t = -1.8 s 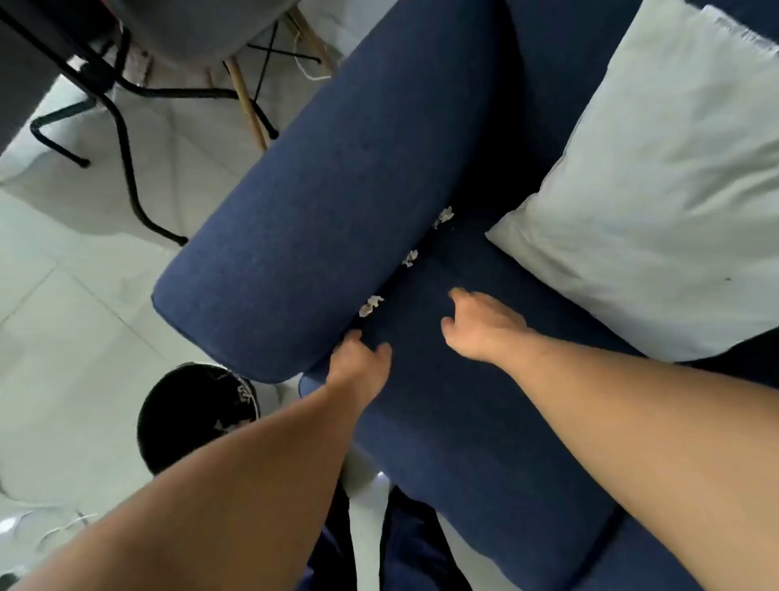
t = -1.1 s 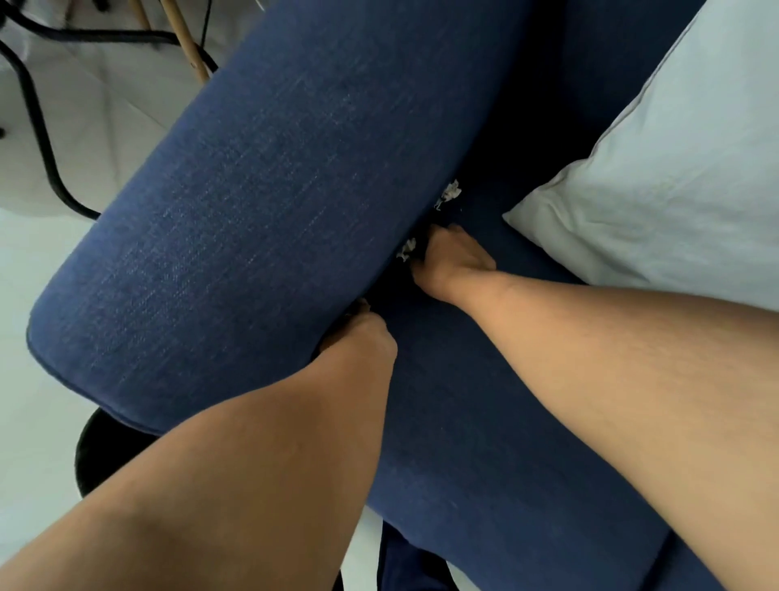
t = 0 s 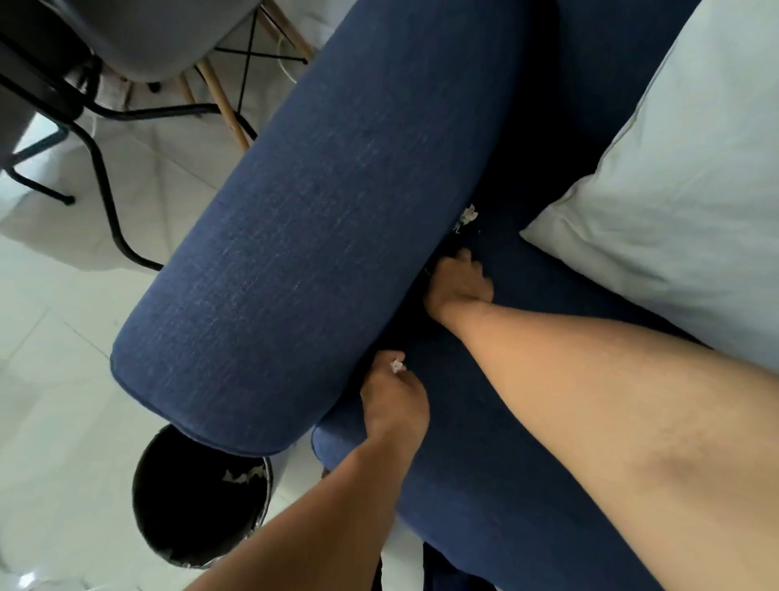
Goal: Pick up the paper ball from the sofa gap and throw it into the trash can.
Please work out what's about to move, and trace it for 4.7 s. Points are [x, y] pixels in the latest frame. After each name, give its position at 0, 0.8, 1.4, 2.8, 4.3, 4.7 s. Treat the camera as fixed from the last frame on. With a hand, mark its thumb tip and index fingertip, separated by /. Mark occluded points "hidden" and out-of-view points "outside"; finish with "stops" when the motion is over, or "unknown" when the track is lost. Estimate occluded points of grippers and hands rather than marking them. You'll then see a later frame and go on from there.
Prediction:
crumpled paper ball: [398, 366] hidden hidden [436, 389] [125, 548] hidden
crumpled paper ball: [470, 297] [567, 328] [543, 298] [491, 373] [113, 539] [101, 548]
left hand: [399, 368]/[405, 351] [468, 243]/[498, 190] [462, 280]/[469, 248] [429, 394]/[429, 387] [148, 565]/[142, 532] [152, 568]/[146, 544]
right hand: [435, 283]/[438, 270] [554, 329]/[554, 333] [530, 295]/[536, 305] [486, 362]/[496, 369] [142, 511]/[159, 511] [126, 522]/[151, 499]

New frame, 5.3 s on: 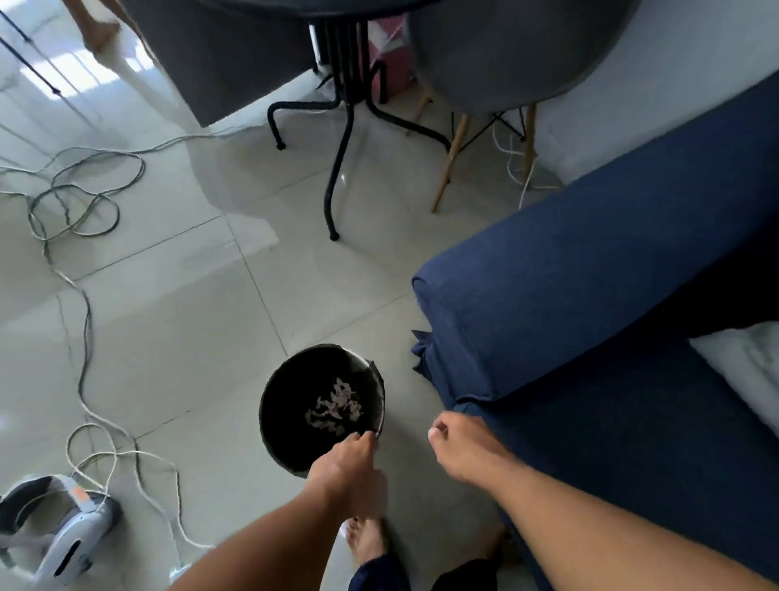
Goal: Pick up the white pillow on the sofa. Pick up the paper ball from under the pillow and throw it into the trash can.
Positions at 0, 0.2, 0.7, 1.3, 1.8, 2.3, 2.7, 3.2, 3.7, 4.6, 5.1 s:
white pillow: [749, 366] [749, 366] [749, 366] [749, 366] [749, 366] outside [745, 410] [687, 437] [655, 467] [698, 490] [698, 490]
left hand: [379, 468]/[374, 442] [439, 477]/[437, 443] [664, 502]/[659, 474] outside outside outside outside outside [705, 487]/[734, 453] outside outside/[769, 357]
right hand: [436, 425]/[434, 439] [528, 438]/[523, 448] outside outside outside outside outside outside outside outside outside

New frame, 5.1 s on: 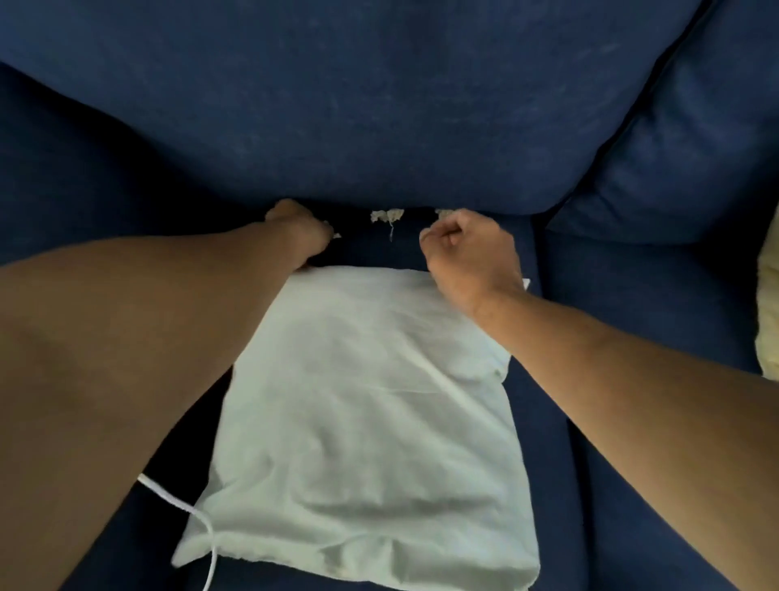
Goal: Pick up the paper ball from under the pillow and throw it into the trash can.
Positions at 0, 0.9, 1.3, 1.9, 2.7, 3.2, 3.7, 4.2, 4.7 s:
crumpled paper ball: [331, 232] [285, 247] [424, 216] [473, 216] [373, 280] [230, 397] outside outside outside
crumpled paper ball: [387, 216] [387, 224] [501, 237] [594, 283] [464, 297] [378, 344] [250, 482] outside outside
left hand: [334, 227]/[314, 232] [305, 253]/[296, 250] [428, 225]/[424, 221] [473, 212]/[453, 220] [368, 280]/[385, 269] [244, 391]/[263, 373] [134, 575]/[135, 543] outside outside
right hand: [427, 228]/[428, 237] [383, 222]/[391, 226] [492, 230]/[496, 235] [584, 273]/[588, 282] [479, 298]/[475, 300] [382, 335]/[397, 340] [249, 458]/[286, 457] outside outside

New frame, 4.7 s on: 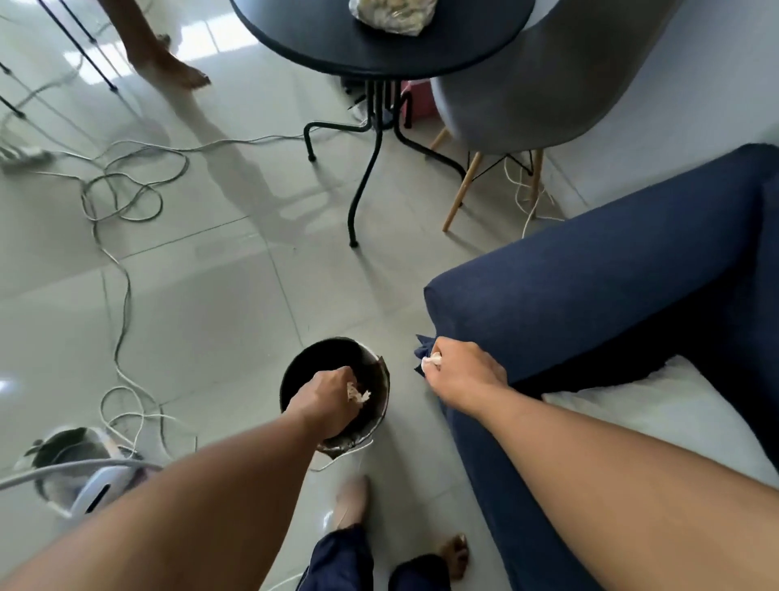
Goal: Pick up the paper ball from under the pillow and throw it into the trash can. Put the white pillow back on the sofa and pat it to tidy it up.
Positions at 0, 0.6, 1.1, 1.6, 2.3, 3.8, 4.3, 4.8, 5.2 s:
white pillow: [676, 420] [676, 420] [676, 420] [676, 420] [676, 420] [676, 420] [686, 487] [759, 500] outside
crumpled paper ball: [357, 394] [320, 394] hidden hidden hidden hidden hidden hidden hidden
crumpled paper ball: [432, 359] [358, 365] [334, 386] hidden hidden hidden hidden hidden hidden
left hand: [356, 397]/[354, 383] [320, 409]/[311, 371] [303, 407]/[296, 384] [321, 398]/[313, 373] [471, 385]/[471, 363] [645, 426]/[607, 388] [653, 421]/[591, 386] [740, 421]/[667, 390] outside/[760, 393]
right hand: [430, 355]/[437, 364] [355, 364]/[363, 363] [332, 380]/[341, 375] [375, 390]/[377, 370] [569, 430]/[564, 418] [715, 557]/[743, 588] [717, 558]/outside outside outside

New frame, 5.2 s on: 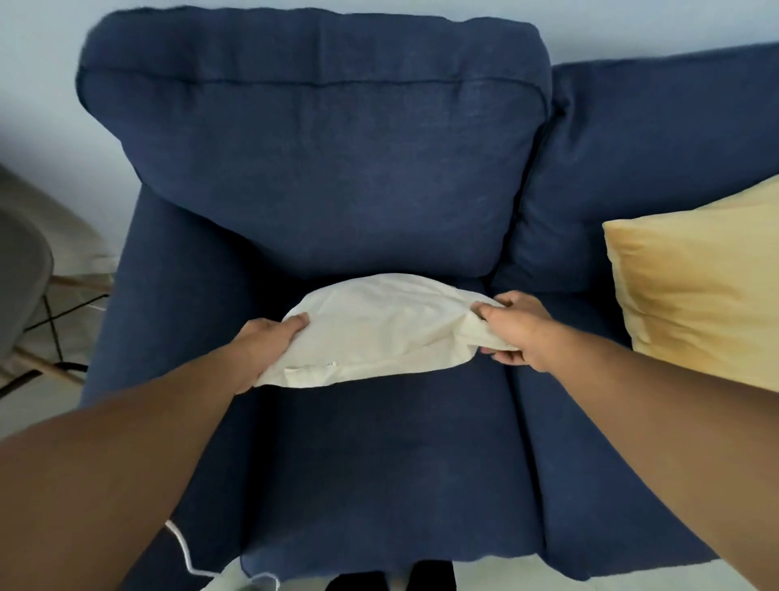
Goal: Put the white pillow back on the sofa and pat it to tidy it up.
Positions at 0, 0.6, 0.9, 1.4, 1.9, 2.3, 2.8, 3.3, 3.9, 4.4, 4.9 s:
white pillow: [383, 329] [392, 294] [389, 254] [386, 240] stops
left hand: [309, 312]/[298, 336] [300, 247]/[290, 266] [307, 209]/[289, 213] [286, 172]/[285, 183] [320, 184]/[267, 163] [395, 257]/[382, 204] [357, 219]/[345, 174] [275, 161]/[275, 173] [279, 193]/[282, 220] [283, 231]/[305, 246] [291, 235]/[306, 261]
right hand: [471, 305]/[484, 304] [493, 257]/[490, 269] [477, 197]/[478, 223] [480, 167]/[488, 183] [470, 196]/[501, 172] [388, 253]/[403, 200] [432, 224]/[460, 174] [494, 174]/[497, 179] [481, 206]/[475, 233] [473, 242]/[462, 251] [469, 249]/[461, 266]

